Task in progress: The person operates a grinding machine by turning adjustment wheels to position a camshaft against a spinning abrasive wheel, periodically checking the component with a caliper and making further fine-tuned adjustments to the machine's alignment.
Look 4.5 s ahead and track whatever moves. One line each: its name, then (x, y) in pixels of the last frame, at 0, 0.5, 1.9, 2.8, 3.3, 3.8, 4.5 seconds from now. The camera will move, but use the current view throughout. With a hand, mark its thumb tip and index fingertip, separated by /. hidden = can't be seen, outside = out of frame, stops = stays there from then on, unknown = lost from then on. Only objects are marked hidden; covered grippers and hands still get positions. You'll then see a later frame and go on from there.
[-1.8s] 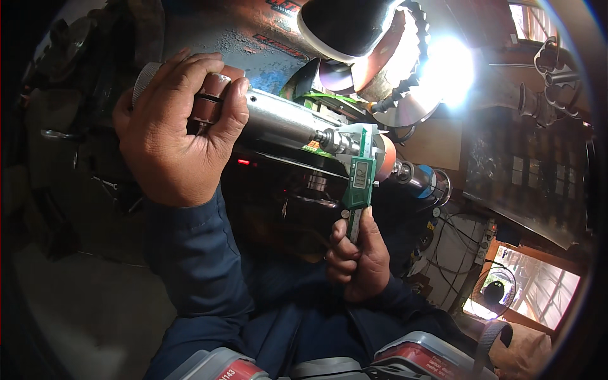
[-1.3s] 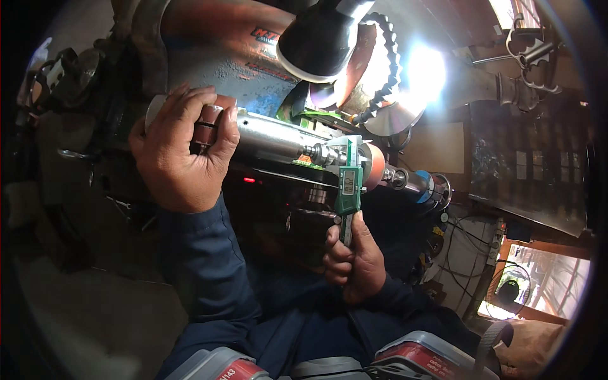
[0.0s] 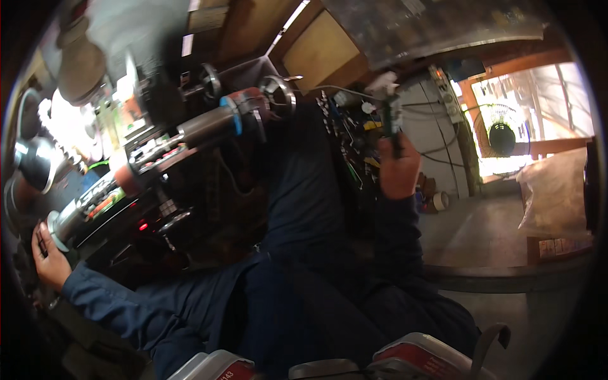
green digital caliper: (391, 112) (399, 179) hidden hidden hidden hidden hidden
steel spindle with knurled knob: (49, 236) (33, 233) (21, 212) stops
left hand: (42, 225)/(38, 222) (31, 225)/(27, 224) (33, 203)/(26, 195) (34, 202)/(27, 193) (37, 199)/(30, 195) (37, 198)/(31, 191) (37, 201)/(32, 196)
right hand: (382, 134)/(386, 132) (404, 180)/(407, 184) (206, 196)/(203, 188) (182, 223)/(171, 212) (171, 227)/(174, 224) (170, 227)/(179, 223) (189, 216)/(182, 202)

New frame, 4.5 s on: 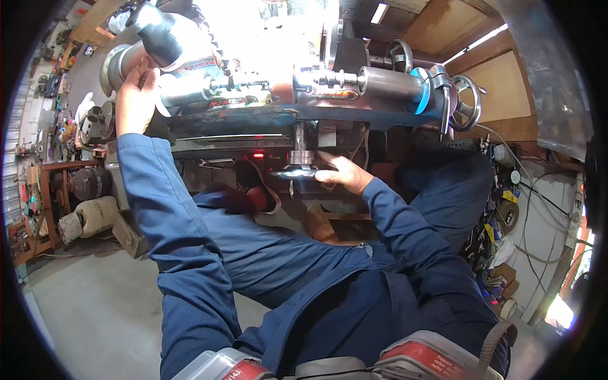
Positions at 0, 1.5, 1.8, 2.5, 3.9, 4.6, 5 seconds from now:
left hand: (155, 69)/(151, 64) (155, 68)/(151, 63) (155, 68)/(152, 66) (157, 66)/(154, 68) (150, 77)/(144, 76) (144, 84)/(140, 81) (141, 86)/(137, 83)
right hand: (316, 173)/(313, 155) (288, 174)/(297, 173) (287, 173)/(295, 172) (468, 89)/(475, 72) (456, 78)/(461, 73) (460, 72)/(456, 69) (451, 74)/(447, 78)

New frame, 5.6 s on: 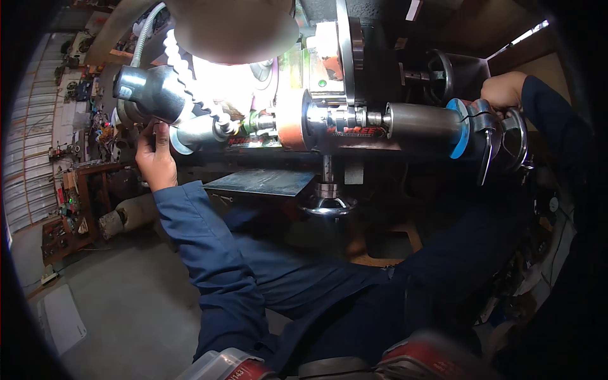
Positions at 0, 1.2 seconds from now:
right hand: (496, 117)/(502, 120) (517, 142)/(517, 123)

